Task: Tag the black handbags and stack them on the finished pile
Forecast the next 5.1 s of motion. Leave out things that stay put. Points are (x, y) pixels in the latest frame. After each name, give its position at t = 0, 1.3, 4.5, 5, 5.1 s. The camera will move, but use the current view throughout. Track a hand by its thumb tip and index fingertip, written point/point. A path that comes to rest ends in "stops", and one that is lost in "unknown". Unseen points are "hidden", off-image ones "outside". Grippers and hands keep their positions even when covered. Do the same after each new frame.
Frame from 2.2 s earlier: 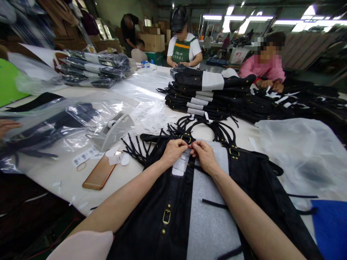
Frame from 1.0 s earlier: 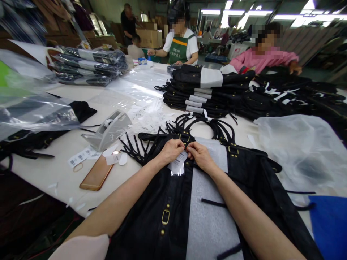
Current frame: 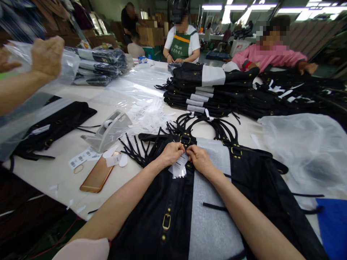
black handbag with white paper band: (210, 211) (210, 211) (224, 175) (230, 126) (257, 50)
white hang tag in plastic sleeve: (179, 167) (181, 162) (177, 126) (181, 82) (183, 80)
left hand: (182, 151)/(185, 153) (177, 143)/(184, 139) (115, 144)/(110, 115) (133, 53)/(129, 56) unknown
right hand: (188, 151)/(186, 154) (188, 135)/(188, 131) outside/(344, 182) unknown

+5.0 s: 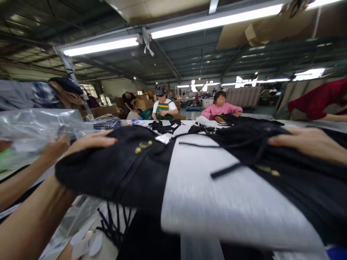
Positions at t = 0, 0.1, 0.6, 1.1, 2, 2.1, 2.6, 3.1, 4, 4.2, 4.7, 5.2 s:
black handbag with white paper band: (203, 173) (205, 117) (183, 128) stops
white hang tag in plastic sleeve: (164, 138) (165, 136) (170, 129) (174, 123) stops
white hang tag in plastic sleeve: hidden hidden hidden outside outside outside (214, 199) outside outside (180, 224) (182, 220) (183, 216)

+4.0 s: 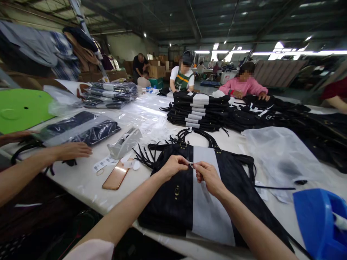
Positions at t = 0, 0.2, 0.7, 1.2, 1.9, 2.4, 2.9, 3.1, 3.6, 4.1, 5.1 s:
white hang tag in plastic sleeve: (198, 172) (196, 158) (195, 159) (194, 160) (193, 159) (193, 160) (188, 161) (185, 158) (188, 151) (182, 146) (180, 143)
left hand: (187, 165)/(188, 163) (180, 148)/(183, 145) (180, 145)/(181, 143) (183, 144)/(182, 143) (183, 144)/(182, 143) (180, 144)/(184, 143) (181, 146)/(179, 145) (179, 145)/(176, 145) (180, 140)/(178, 140) (178, 144)/(174, 145) (177, 147)/(177, 148)
right hand: (194, 164)/(194, 169) (193, 153)/(194, 158) (189, 142)/(191, 145) (186, 143)/(187, 145) (184, 143)/(183, 145) (184, 143)/(182, 145) (181, 143)/(180, 143) (180, 146)/(181, 144) (182, 146)/(183, 143) (183, 148)/(184, 148) (179, 145)/(180, 148)

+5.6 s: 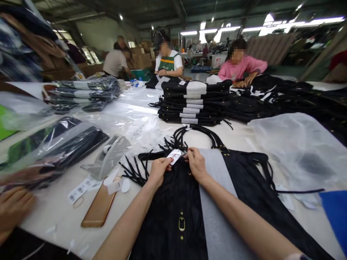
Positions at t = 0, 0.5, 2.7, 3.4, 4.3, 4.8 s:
white hang tag in plastic sleeve: (174, 156) (180, 181) (175, 178) stops
left hand: (173, 158)/(174, 160) (184, 202)/(188, 192) (187, 146)/(186, 145) (177, 150)/(181, 145) (177, 152)/(179, 152) (178, 159)/(178, 154)
right hand: (189, 152)/(186, 150) (182, 163)/(179, 160) (200, 154)/(197, 157) (192, 151)/(194, 153) (184, 151)/(186, 153) (182, 154)/(182, 153)

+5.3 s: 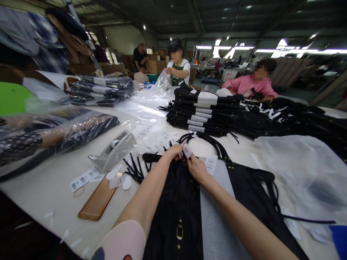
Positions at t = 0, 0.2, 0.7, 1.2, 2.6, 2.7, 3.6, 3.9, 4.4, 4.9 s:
white hang tag in plastic sleeve: (187, 150) (179, 155) (182, 144) stops
grey paper hang tag: (210, 165) (210, 165) hidden hidden (195, 175) (195, 173) (191, 178) (192, 177) (188, 171) (188, 174)
left hand: (188, 145)/(183, 154) (188, 145)/(182, 156) (175, 158)/(176, 159) (187, 167)/(189, 159) (191, 165)/(191, 166) (191, 165)/(192, 166) (190, 162)/(192, 162) (190, 162)/(191, 163) (186, 162)/(188, 163) (187, 165)/(187, 166)
right hand: (189, 159)/(188, 159) (188, 159)/(187, 158) (191, 163)/(188, 159) (193, 172)/(190, 164) (193, 159)/(194, 163) (192, 158)/(194, 162) (190, 154)/(189, 159) (190, 159)/(188, 160) (193, 160)/(189, 159) (189, 160)/(189, 161)

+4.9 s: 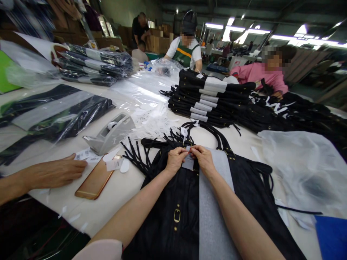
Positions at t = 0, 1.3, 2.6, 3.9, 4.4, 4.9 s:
black handbag with white paper band: (217, 206) (217, 206) (217, 206) (239, 233) (246, 245) hidden
white hang tag in plastic sleeve: (184, 131) (184, 131) hidden (183, 170) (184, 169) (210, 183)
grey paper hang tag: (188, 162) (187, 163) (188, 157) (193, 157) (194, 157) (210, 162)
right hand: (191, 148)/(190, 149) (189, 152)/(188, 154) (205, 159)/(199, 156) (297, 254)/(300, 259) (310, 257)/(302, 258) (323, 251)/(295, 220)

